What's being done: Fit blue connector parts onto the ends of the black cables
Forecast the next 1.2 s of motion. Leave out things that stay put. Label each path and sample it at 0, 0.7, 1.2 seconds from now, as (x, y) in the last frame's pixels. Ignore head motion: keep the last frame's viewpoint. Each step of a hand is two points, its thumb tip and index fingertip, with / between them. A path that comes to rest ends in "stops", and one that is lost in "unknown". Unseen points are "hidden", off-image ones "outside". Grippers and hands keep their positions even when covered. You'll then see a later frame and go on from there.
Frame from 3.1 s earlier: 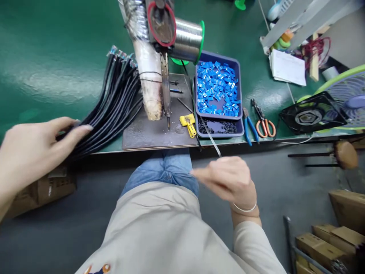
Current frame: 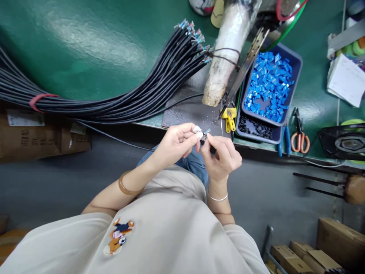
single black cable: (120, 141) (128, 140) (129, 140)
left hand: (210, 134)/(200, 141) (209, 140)/(203, 144) (208, 142)/(205, 145)
right hand: (205, 142)/(203, 138) (215, 140)/(214, 139) (216, 141)/(214, 138)

